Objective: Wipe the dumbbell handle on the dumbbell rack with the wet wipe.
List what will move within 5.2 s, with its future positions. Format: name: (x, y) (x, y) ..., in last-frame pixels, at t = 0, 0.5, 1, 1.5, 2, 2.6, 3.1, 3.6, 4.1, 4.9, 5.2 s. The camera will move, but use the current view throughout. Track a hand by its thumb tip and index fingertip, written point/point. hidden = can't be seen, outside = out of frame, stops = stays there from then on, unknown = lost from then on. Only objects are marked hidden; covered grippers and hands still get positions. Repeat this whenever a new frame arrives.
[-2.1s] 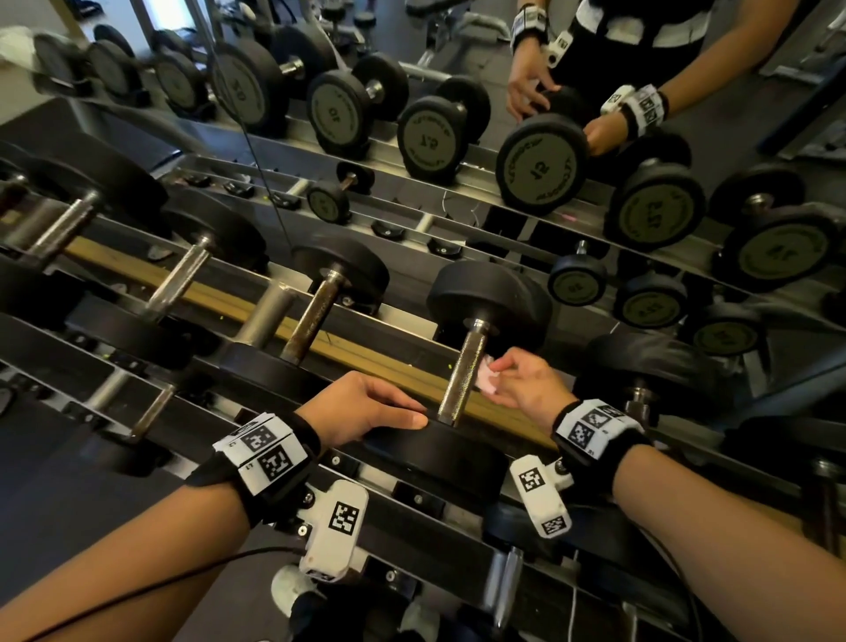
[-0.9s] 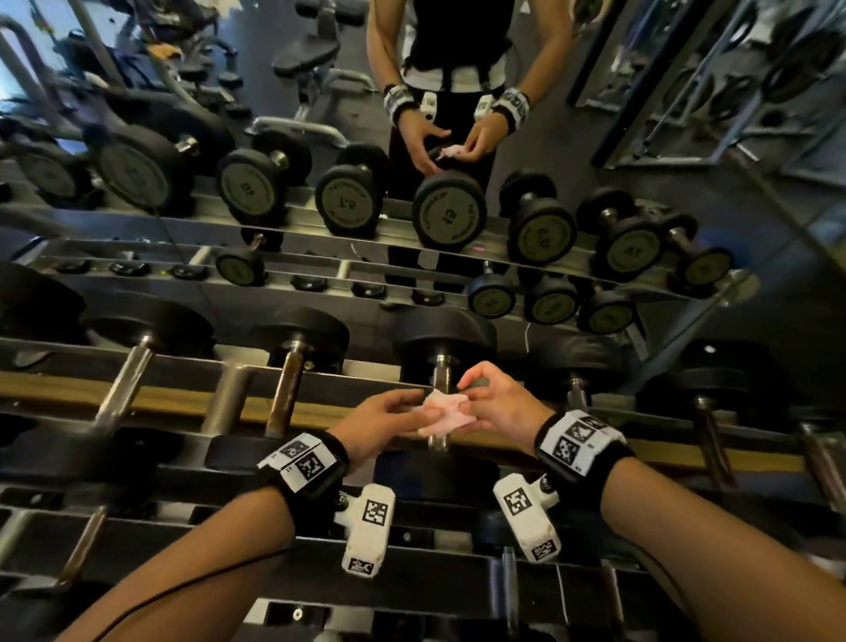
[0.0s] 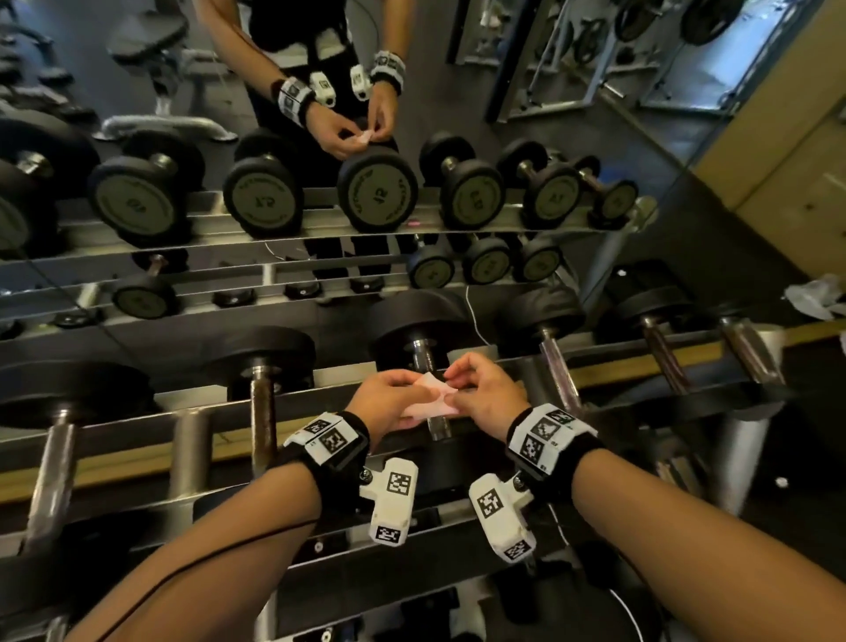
pink and white wet wipe: (431, 397) (382, 366) (407, 390) (395, 390) (415, 420) (410, 406) (404, 380) (407, 395) (421, 431) (410, 403) (404, 393)
left hand: (437, 394)/(433, 385) (377, 363)/(377, 363) (411, 386)/(414, 380) (399, 390)/(400, 384) (417, 421)/(419, 414) (412, 410)/(417, 399) (412, 381)/(415, 371) (407, 385)/(415, 384) (423, 430)/(430, 435) (405, 423)/(419, 392) (402, 396)/(400, 377)
right hand: (445, 402)/(446, 379) (458, 427)/(450, 433) (467, 457)/(455, 435) stops

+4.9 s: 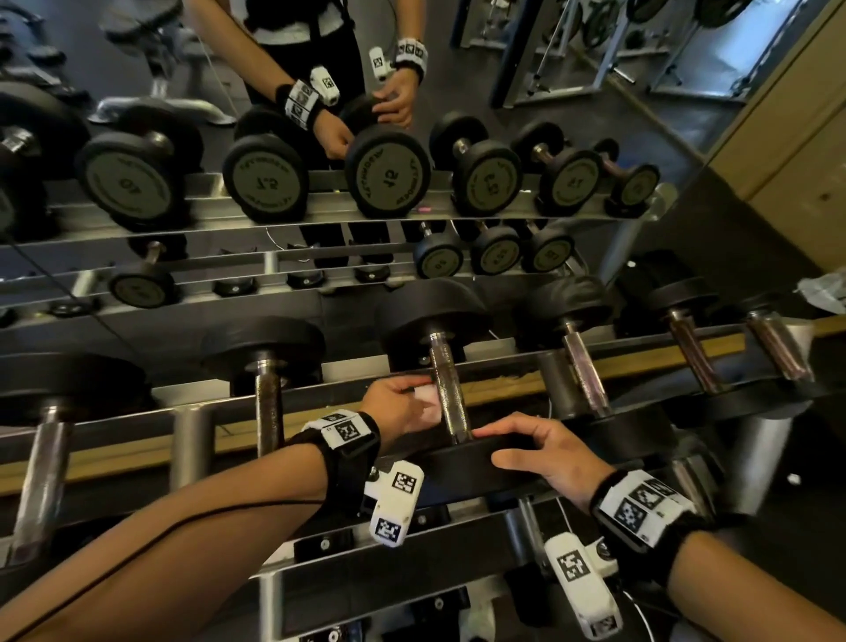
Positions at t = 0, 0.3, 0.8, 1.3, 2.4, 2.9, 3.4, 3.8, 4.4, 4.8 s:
pink and white wet wipe: (427, 400) (420, 389) (429, 422) (427, 391) (501, 380) (586, 379) (573, 343) (582, 352) (573, 379) (585, 355)
left hand: (422, 421)/(436, 387) (419, 392)/(415, 372) (427, 433)/(435, 398) (434, 406)/(437, 377) (500, 389)/(502, 355) (593, 382)/(587, 371) (569, 343)/(577, 332) (587, 356)/(591, 348) (572, 373)/(583, 376) (585, 358)/(595, 356)
right hand: (494, 458)/(479, 433) (493, 459)/(478, 434) (494, 458)/(480, 434) (492, 456)/(479, 430) (536, 431)/(531, 423) (636, 416)/(631, 407) (636, 416)/(636, 412) stops

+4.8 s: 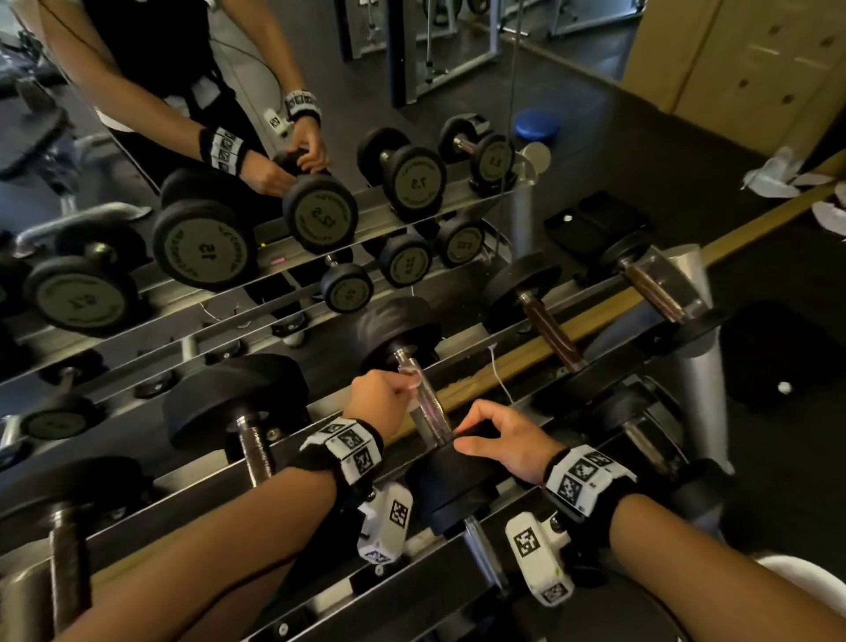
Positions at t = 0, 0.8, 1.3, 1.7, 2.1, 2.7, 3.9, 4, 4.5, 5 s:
pink and white wet wipe: (411, 385) (421, 403) (418, 393) (434, 435) (419, 397) (369, 386) (422, 448) (416, 453) (422, 433) (414, 453)
left hand: (410, 389)/(424, 382) (424, 404)/(436, 403) (422, 398)/(435, 393) (436, 430)/(455, 432) (422, 399)/(434, 396) (378, 375)/(376, 372) (421, 450)/(443, 447) (424, 450)/(439, 451) (430, 427)/(437, 429) (423, 453)/(435, 450)
right hand: (454, 446)/(459, 437) (466, 443)/(475, 416) (469, 442)/(473, 422) (466, 441)/(474, 424) (468, 439)/(475, 422) (469, 438)/(474, 420) (468, 439)/(473, 421) (469, 441)/(473, 422) (469, 440)/(473, 421) (463, 441)/(466, 430)

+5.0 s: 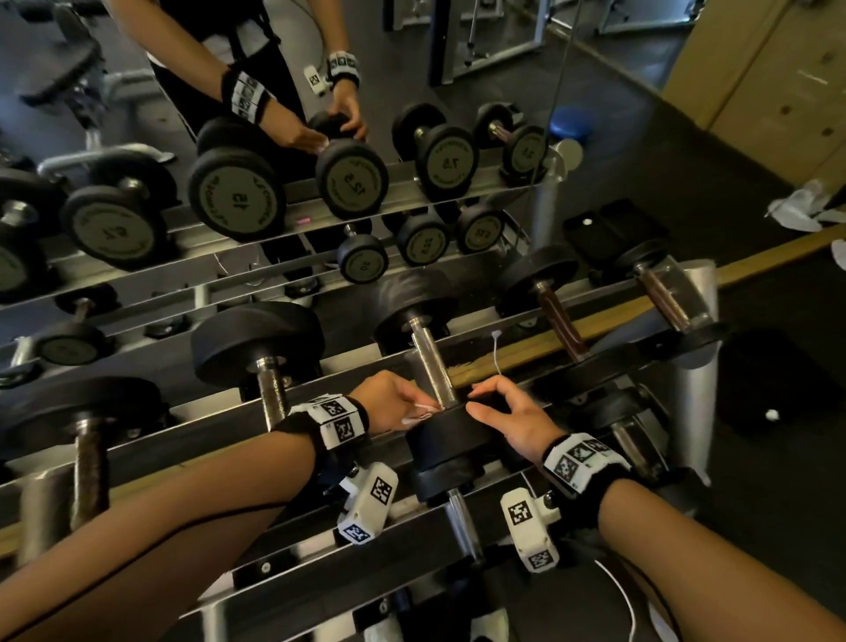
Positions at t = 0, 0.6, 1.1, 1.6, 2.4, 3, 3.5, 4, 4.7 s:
pink and white wet wipe: (419, 414) (418, 373) (416, 361) (409, 360) (410, 356) (423, 399) (420, 372) (430, 403) (459, 371)
left hand: (428, 415)/(439, 414) (427, 371)/(426, 366) (425, 353)/(418, 346) (417, 353)/(409, 348) (419, 349)/(404, 344) (426, 404)/(415, 382) (427, 375)/(415, 353) (435, 406)/(428, 385) (456, 390)/(439, 346)
right hand: (467, 409)/(471, 400) (466, 408)/(461, 401) (465, 408)/(461, 397) (466, 408)/(464, 397) (465, 410)/(464, 393) (464, 410)/(463, 396) (465, 407)/(463, 395) (465, 409)/(464, 396) (472, 389)/(464, 362)

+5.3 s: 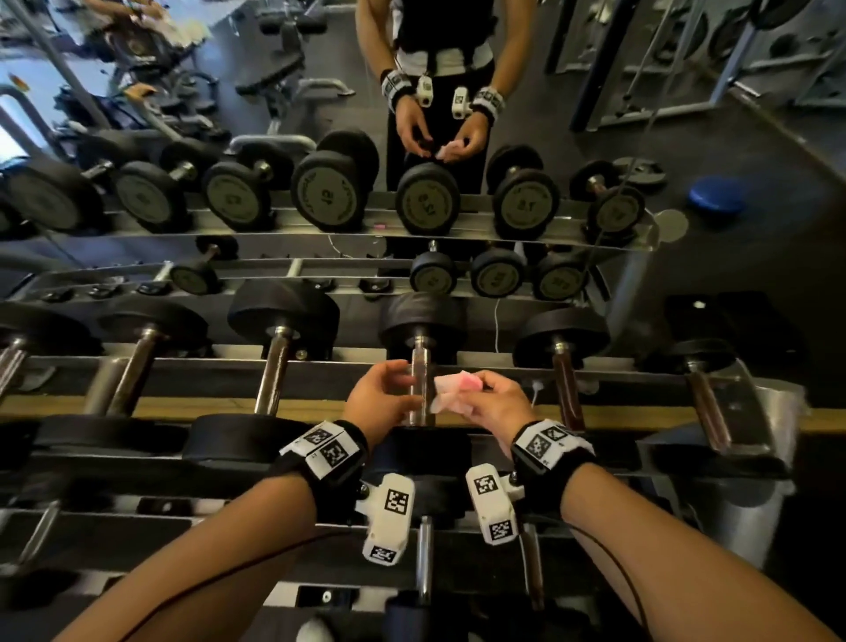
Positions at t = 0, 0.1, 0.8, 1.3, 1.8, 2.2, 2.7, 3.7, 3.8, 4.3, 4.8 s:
pink and white wet wipe: (455, 390) (465, 392) (448, 369) (438, 365) (440, 392) (440, 371) (453, 384) (436, 403) (437, 406) (445, 398) (447, 391)
left hand: (420, 405)/(409, 371) (407, 415)/(394, 381) (411, 450)/(405, 422) (411, 449)/(405, 421) (411, 449)/(407, 421) (410, 446)/(407, 419) (410, 445)/(407, 418) (413, 446)/(411, 416) (414, 444)/(413, 413) (413, 444)/(412, 414) (412, 445)/(408, 422)
right hand: (458, 399)/(457, 390) (467, 398)/(466, 392) (443, 373)/(442, 369) (434, 356)/(430, 354) (437, 381)/(432, 384) (441, 366)/(433, 361) (463, 379)/(453, 379) (433, 411)/(438, 410) (436, 413)/(442, 412) (441, 403)/(442, 392) (449, 386)/(455, 386)

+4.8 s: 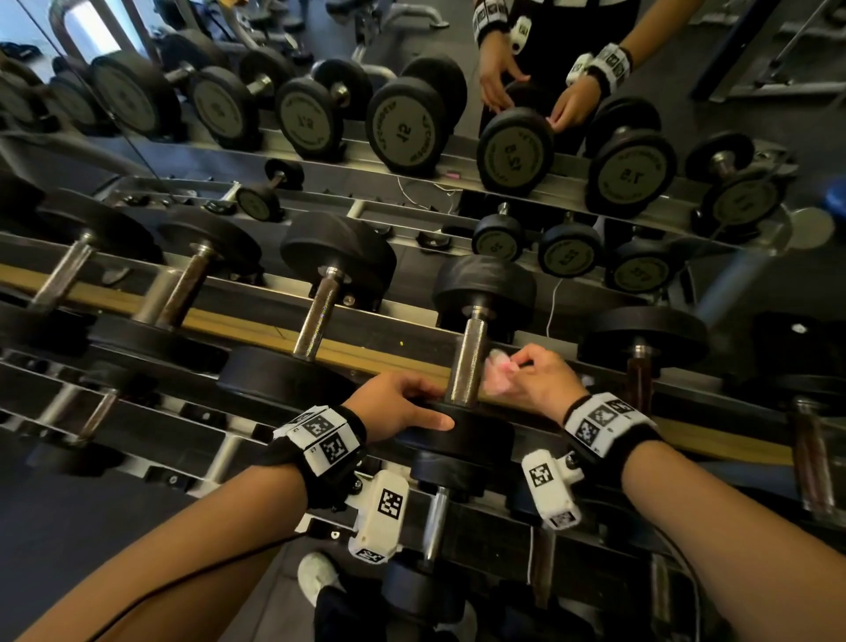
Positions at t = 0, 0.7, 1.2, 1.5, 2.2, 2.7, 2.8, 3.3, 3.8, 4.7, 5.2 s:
pink and white wet wipe: (498, 373) (497, 368) (485, 369) (487, 373) (524, 379) (704, 391) (719, 398) (670, 384) (660, 387) (666, 425) (667, 401)
left hand: (451, 426)/(451, 400) (450, 426)/(448, 402) (451, 427)/(441, 389) (452, 427)/(445, 392) (449, 430)/(450, 391) (634, 458)/(624, 427) (651, 472)/(631, 438) (650, 478)/(634, 455) (646, 474)/(635, 456) stops
right hand: (501, 368)/(509, 370) (496, 365)/(503, 365) (484, 368)/(476, 359) (487, 368)/(477, 361) (530, 374)/(515, 369) (715, 385)/(719, 386) (728, 393)/(731, 392) (670, 382)/(676, 381) (653, 382)/(642, 381) (660, 421)/(653, 419) (659, 395)/(646, 395)

